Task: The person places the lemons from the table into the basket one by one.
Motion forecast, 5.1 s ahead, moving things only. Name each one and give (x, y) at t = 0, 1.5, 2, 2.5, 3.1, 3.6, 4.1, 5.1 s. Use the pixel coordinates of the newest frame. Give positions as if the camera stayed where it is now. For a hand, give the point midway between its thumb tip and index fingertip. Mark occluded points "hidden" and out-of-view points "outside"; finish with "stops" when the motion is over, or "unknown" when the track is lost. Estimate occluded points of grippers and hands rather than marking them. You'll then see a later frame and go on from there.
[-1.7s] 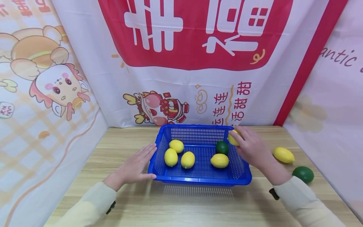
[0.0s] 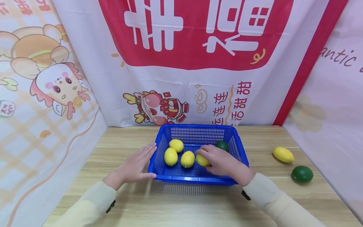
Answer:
yellow lemon: (203, 159) (203, 167) stops
right hand: (197, 160) (212, 152) (228, 146) (247, 141) (263, 140) (269, 142) (273, 147) (274, 151)

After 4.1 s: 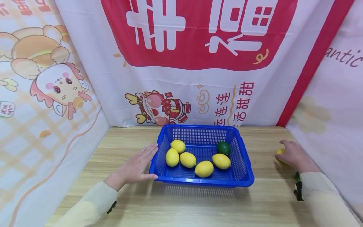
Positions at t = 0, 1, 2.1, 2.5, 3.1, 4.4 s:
yellow lemon: (282, 155) (282, 153) (281, 151) (279, 146) (276, 138) (269, 130)
right hand: (276, 148) (277, 153) (275, 150) (273, 145) (273, 137) (265, 131)

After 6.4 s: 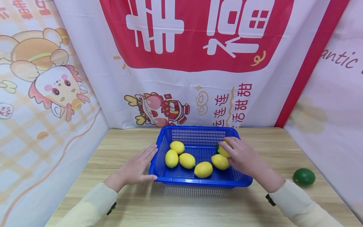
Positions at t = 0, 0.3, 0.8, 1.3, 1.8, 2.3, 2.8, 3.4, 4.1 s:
yellow lemon: (225, 149) (224, 155) (220, 161) (219, 163) (220, 175) stops
right hand: (220, 150) (217, 156) (214, 162) (212, 164) (212, 162) (217, 159) (227, 155) (243, 152) (266, 149)

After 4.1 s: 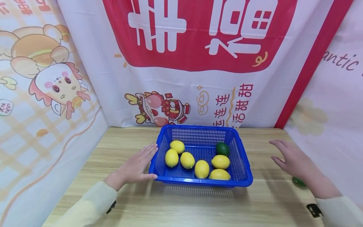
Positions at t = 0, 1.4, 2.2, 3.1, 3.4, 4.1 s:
dark green lime: (300, 181) (300, 181) (298, 176) (298, 176) (297, 175) (296, 167)
right hand: (267, 149) (286, 169) (289, 176) (293, 176) (293, 177) (290, 167)

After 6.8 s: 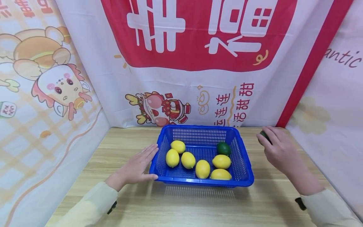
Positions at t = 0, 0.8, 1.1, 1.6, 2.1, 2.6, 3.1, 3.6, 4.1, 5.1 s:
dark green lime: (265, 136) (239, 137) (231, 138) (220, 143) (213, 147) (211, 150) (209, 155) (189, 147) stops
right hand: (258, 137) (232, 140) (224, 143) (214, 147) (207, 151) (205, 154) (204, 156) (207, 155) (209, 156) unknown

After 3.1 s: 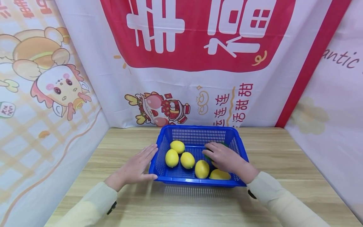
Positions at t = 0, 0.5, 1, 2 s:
dark green lime: (209, 155) (189, 148) stops

